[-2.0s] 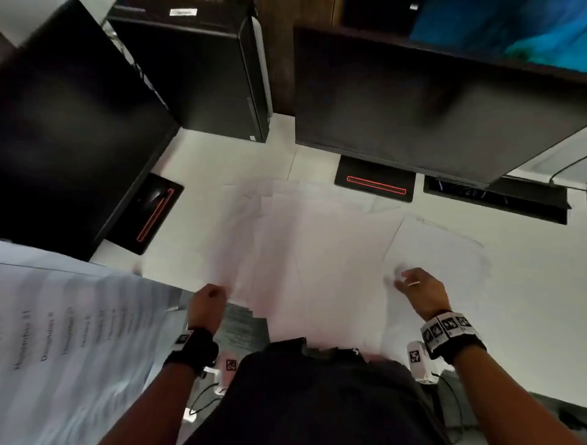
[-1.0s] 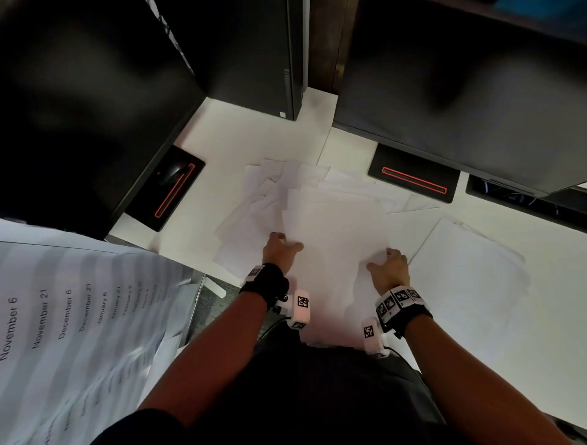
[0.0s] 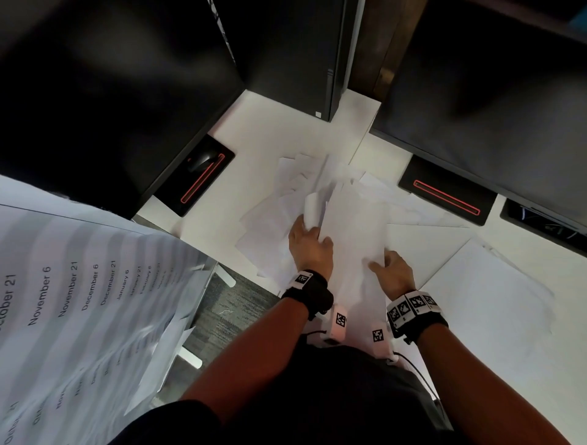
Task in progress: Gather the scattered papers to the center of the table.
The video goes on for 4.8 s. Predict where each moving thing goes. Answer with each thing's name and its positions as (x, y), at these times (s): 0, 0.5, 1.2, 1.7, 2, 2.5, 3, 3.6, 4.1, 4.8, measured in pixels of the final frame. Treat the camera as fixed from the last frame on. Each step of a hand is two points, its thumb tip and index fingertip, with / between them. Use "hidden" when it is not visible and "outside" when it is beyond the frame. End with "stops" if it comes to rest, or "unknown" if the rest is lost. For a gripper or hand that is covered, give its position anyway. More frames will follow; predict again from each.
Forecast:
pile of white paper sheets: (353, 248) (353, 247) (344, 245) (344, 245) (336, 247) (340, 250) (339, 248) (291, 233) (306, 232) (271, 224)
bunch of loose white paper sheets: (491, 307) (491, 307) (491, 307) (491, 307) (491, 307) (491, 307) (491, 307) (491, 307) (491, 307) (476, 318)
left hand: (326, 242)/(320, 235) (323, 238)/(319, 241) (316, 214)/(314, 214) (316, 230)/(308, 228) (302, 229)/(299, 231) (303, 228)/(302, 224) (302, 232)/(300, 231) (265, 233)/(257, 236) (280, 220)/(265, 208) (256, 216)/(251, 223)
right hand: (369, 260)/(378, 258) (371, 260)/(377, 258) (381, 275)/(385, 274) (382, 278)/(384, 276) (383, 281)/(383, 280) (384, 282)/(383, 283) (385, 285)/(384, 284) (387, 285)/(385, 285) (390, 285)/(388, 286) (472, 335)/(522, 358)

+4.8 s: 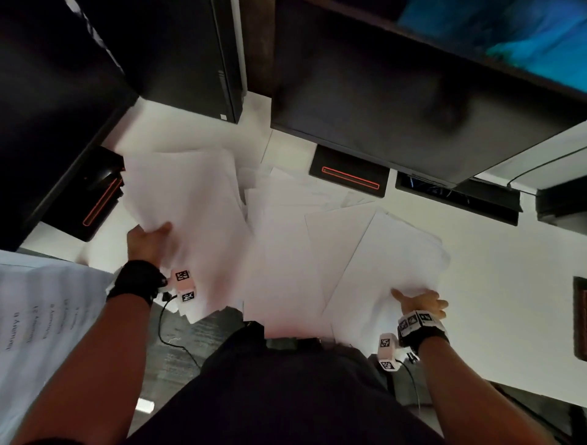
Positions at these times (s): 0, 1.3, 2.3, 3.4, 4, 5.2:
pile of white paper sheets: (191, 229) (223, 236) (232, 238) (233, 240) (239, 242) (242, 246)
bunch of loose white paper sheets: (390, 275) (351, 275) (380, 274) (367, 267) (384, 270) (381, 191)
left hand: (172, 223)/(168, 231) (211, 237)/(206, 234) (220, 237)/(211, 238) (223, 236)/(215, 235) (221, 238)/(216, 236) (208, 222)/(208, 230)
right hand: (391, 292)/(431, 300) (381, 264)/(383, 266) (407, 276)/(416, 275) (405, 259)/(423, 241) (420, 268)/(427, 267) (426, 193)/(433, 200)

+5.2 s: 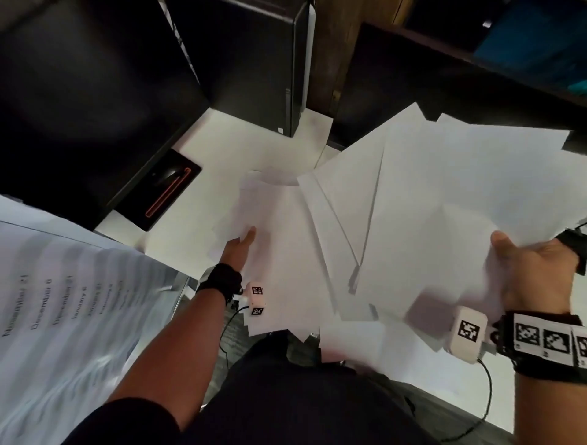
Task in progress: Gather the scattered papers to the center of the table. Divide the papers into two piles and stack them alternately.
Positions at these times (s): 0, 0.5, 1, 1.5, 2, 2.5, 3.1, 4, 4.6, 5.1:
pile of white paper sheets: (284, 255) (269, 257) (308, 256) (303, 252) (307, 252) (308, 254) (306, 253) (305, 263) (301, 263) (308, 265)
bunch of loose white paper sheets: (440, 220) (351, 243) (435, 279) (435, 279) (435, 279) (435, 279) (435, 279) (419, 286) (393, 289) (446, 272)
left hand: (257, 228)/(254, 235) (238, 217)/(243, 229) (273, 242)/(263, 238) (276, 243)/(259, 237) (265, 245)/(258, 248) (262, 241)/(241, 228) (264, 231)/(241, 218) (268, 238)/(263, 229) (263, 235)/(259, 224) (259, 242)/(254, 237)
right hand: (491, 228)/(498, 236) (402, 237)/(413, 234) (357, 252)/(369, 234) (336, 249)/(347, 239) (336, 252)/(347, 242) (338, 253)/(346, 243) (338, 251)/(349, 240) (397, 271)/(408, 264) (407, 296)/(418, 298) (481, 288)/(486, 285)

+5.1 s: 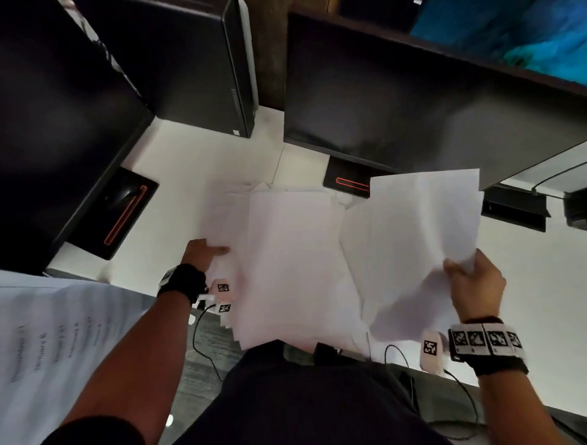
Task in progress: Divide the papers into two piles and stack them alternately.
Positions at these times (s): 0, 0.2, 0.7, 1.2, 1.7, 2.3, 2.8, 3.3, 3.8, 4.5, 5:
pile of white paper sheets: (284, 266) (289, 267) (256, 271) (275, 267) (271, 266) (275, 266) (279, 266) (267, 266) (268, 264) (264, 261) (268, 265)
bunch of loose white paper sheets: (417, 252) (428, 221) (337, 219) (416, 274) (416, 274) (416, 274) (416, 274) (372, 272) (380, 266) (406, 272) (427, 258)
left hand: (230, 252)/(225, 248) (222, 238)/(209, 239) (219, 237)/(215, 243) (207, 240)/(212, 258) (227, 237)/(226, 241) (241, 252)/(234, 243) (238, 252)/(227, 250) stops
right hand: (450, 264)/(454, 259) (450, 242)/(453, 228) (366, 223)/(366, 204) (330, 260)/(343, 247) (321, 258)/(336, 248) (333, 254)/(340, 257) (378, 253)/(378, 254) (370, 272)/(396, 247) (409, 273)/(419, 269) (431, 288)/(455, 291) (456, 281)/(467, 278)

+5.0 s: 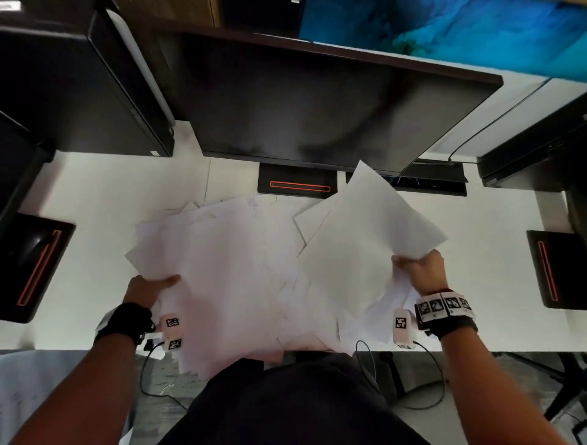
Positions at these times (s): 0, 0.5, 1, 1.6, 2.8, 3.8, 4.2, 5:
pile of white paper sheets: (216, 284) (203, 288) (224, 282) (209, 279) (205, 278) (214, 286) stops
bunch of loose white paper sheets: (369, 243) (324, 203) (353, 265) (353, 265) (353, 265) (363, 273) (360, 271) (346, 274)
left hand: (179, 278)/(166, 278) (180, 281)/(170, 278) (168, 262)/(169, 274) (176, 277)/(174, 273) (164, 261)/(168, 273) (177, 283)/(165, 281) stops
right hand: (394, 261)/(403, 256) (345, 222)/(348, 198) (273, 253)/(293, 239) (244, 262)/(248, 226) (253, 263)/(253, 249) (387, 255)/(396, 247) (387, 261)/(403, 249) (361, 257)/(365, 240)

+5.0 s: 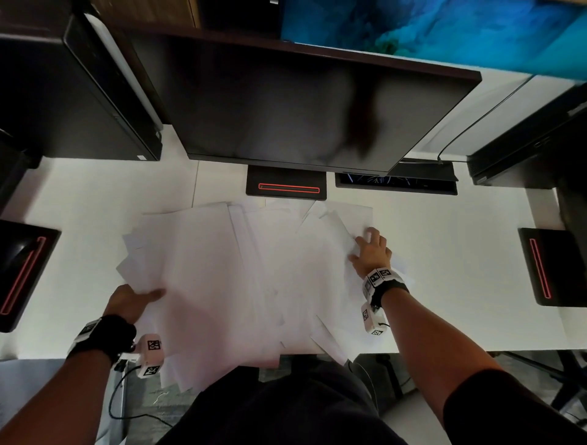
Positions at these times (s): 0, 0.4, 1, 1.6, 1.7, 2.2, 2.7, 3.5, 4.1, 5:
pile of white paper sheets: (204, 292) (204, 291) (204, 291) (204, 291) (205, 293) (189, 298) (203, 295) (207, 296) (205, 296) (212, 294)
bunch of loose white paper sheets: (335, 275) (332, 273) (331, 269) (361, 257) (369, 248) (247, 241) (291, 259) (294, 254) (296, 265) (318, 275)
left hand: (164, 291)/(152, 289) (164, 292)/(153, 289) (165, 291)/(153, 289) (165, 291)/(154, 287) (165, 290)/(154, 287) (167, 289)/(160, 288) (169, 283)/(162, 289) (172, 289)/(161, 291) (172, 289)/(162, 288) (176, 287)/(164, 292)
right hand: (352, 257)/(355, 240) (363, 256)/(370, 251) (343, 258)/(375, 251) (395, 244)/(403, 247) (406, 240)/(414, 239) (291, 214)/(296, 203) (229, 268)/(243, 242) (281, 266)/(296, 261) (317, 262)/(337, 257) (348, 259)/(360, 247)

